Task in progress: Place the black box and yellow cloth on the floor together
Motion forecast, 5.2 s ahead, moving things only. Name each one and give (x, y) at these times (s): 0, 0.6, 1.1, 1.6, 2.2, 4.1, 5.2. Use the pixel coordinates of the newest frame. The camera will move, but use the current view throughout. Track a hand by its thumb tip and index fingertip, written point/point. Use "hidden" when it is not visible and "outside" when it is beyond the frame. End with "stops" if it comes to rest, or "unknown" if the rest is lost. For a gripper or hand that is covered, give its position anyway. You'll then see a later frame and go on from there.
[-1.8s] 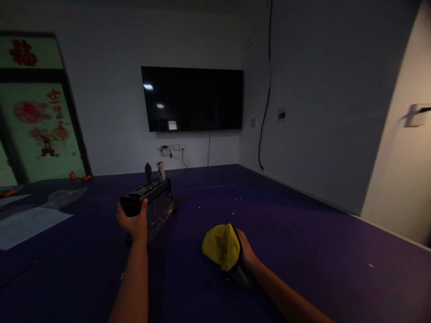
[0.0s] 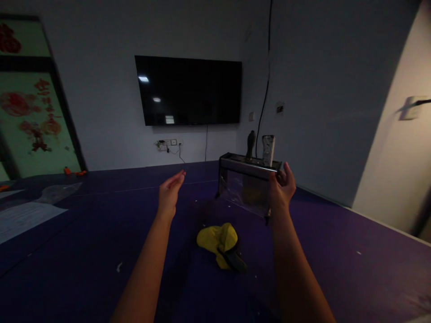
black knife holder box: (248, 184) (274, 194) (268, 194) stops
yellow and gray cloth: (222, 244) (222, 244) (222, 244) (222, 244) (221, 242) hidden (300, 237)
left hand: (184, 176)/(183, 172) (175, 181)/(177, 173) (175, 177)/(167, 180) (154, 170)/(162, 174) (146, 166)/(156, 173) (149, 168)/(143, 184) (233, 221)/(224, 241)
right hand: (270, 173)/(285, 164) (281, 185)/(308, 182) (276, 184)/(299, 180) (271, 173)/(275, 167) (225, 226)/(220, 218) unknown

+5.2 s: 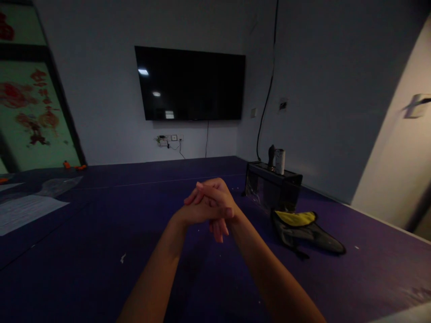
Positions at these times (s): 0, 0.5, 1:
left hand: (237, 215)/(228, 234) (240, 206)/(224, 220) (243, 212)/(224, 226)
right hand: (199, 184)/(199, 204) (202, 183)/(204, 205) (209, 178)/(201, 206)

